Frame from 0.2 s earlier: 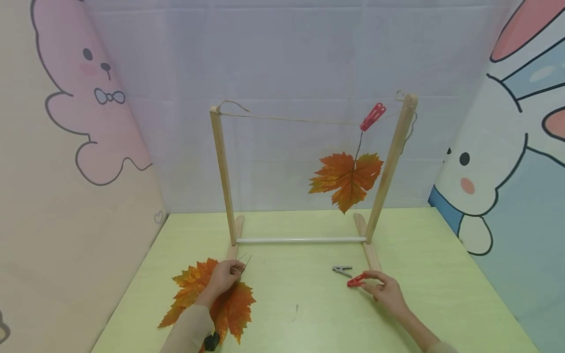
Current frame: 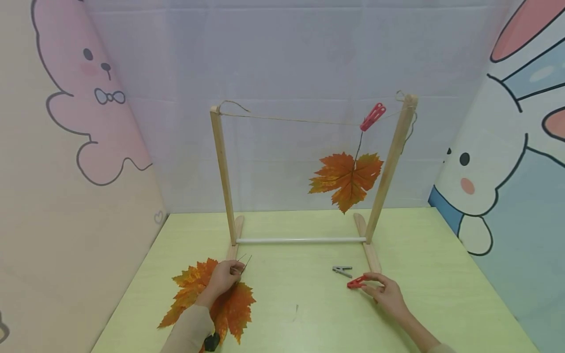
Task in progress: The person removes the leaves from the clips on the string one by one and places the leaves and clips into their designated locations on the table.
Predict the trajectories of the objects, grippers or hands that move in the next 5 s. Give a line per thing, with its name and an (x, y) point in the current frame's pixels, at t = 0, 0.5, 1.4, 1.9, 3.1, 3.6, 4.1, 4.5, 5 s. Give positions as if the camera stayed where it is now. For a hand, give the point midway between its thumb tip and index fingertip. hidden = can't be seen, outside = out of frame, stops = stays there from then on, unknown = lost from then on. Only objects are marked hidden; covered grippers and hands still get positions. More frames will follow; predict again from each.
left hand: (241, 273) (240, 273) (240, 273) (243, 266) (261, 220) (270, 207) (278, 197) (285, 190) (300, 180)
right hand: (361, 281) (363, 284) (365, 286) (363, 282) (365, 243) (363, 228) (364, 215) (366, 198) (372, 177)

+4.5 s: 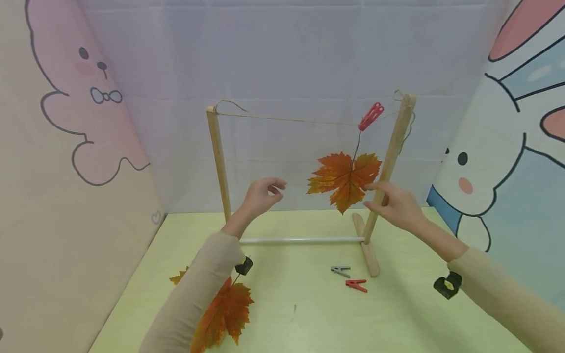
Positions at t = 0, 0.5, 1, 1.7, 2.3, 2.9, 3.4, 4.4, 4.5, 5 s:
orange maple leaf: (345, 178) (345, 178) (345, 178) (345, 178) (345, 178) (355, 190) (356, 191) (352, 188) stops
left hand: (283, 190) (299, 180) (318, 166) (348, 152) (360, 151) stops
right hand: (364, 197) (370, 177) (372, 165) (373, 162) (371, 161) (376, 154) (380, 134) (374, 112) stops

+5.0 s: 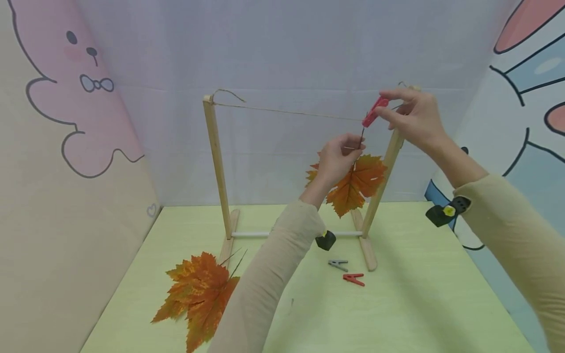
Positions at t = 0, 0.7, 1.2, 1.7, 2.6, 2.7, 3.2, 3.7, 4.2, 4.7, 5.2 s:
orange maple leaf: (351, 181) (347, 183) (342, 187) (334, 192) (311, 201) (308, 202) (294, 205) (281, 213) (274, 219) (267, 230) (260, 245)
red clothespin: (374, 112) (373, 113) (374, 107) (377, 100) (369, 129) (368, 133) (363, 153) (358, 173) (356, 181) (352, 192) (351, 209)
left hand: (362, 147) (359, 147) (353, 152) (342, 157) (317, 168) (314, 169) (297, 172) (285, 178) (277, 184) (270, 192) (267, 205)
right hand: (376, 103) (378, 107) (380, 99) (382, 95) (373, 125) (372, 129) (366, 150) (361, 170) (358, 179) (355, 189) (353, 205)

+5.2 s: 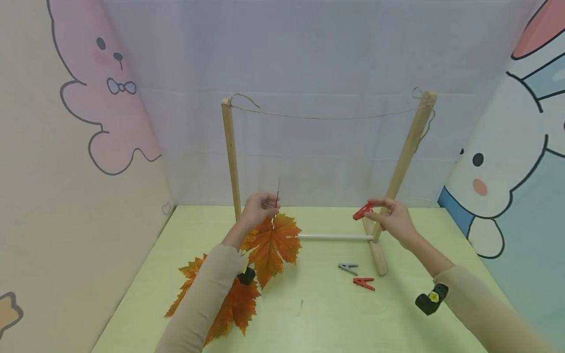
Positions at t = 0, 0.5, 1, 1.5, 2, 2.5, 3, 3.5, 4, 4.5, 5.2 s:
orange maple leaf: (271, 244) (266, 258) (264, 271) (261, 282) (262, 291) (266, 297) stops
red clothespin: (363, 212) (360, 222) (357, 235) (352, 242) (353, 246) (351, 249) (350, 252) stops
left hand: (279, 206) (278, 220) (274, 231) (270, 240) (270, 248) (272, 256) (273, 260) stops
right hand: (365, 208) (361, 219) (358, 232) (355, 241) (357, 245) (354, 248) (354, 251) stops

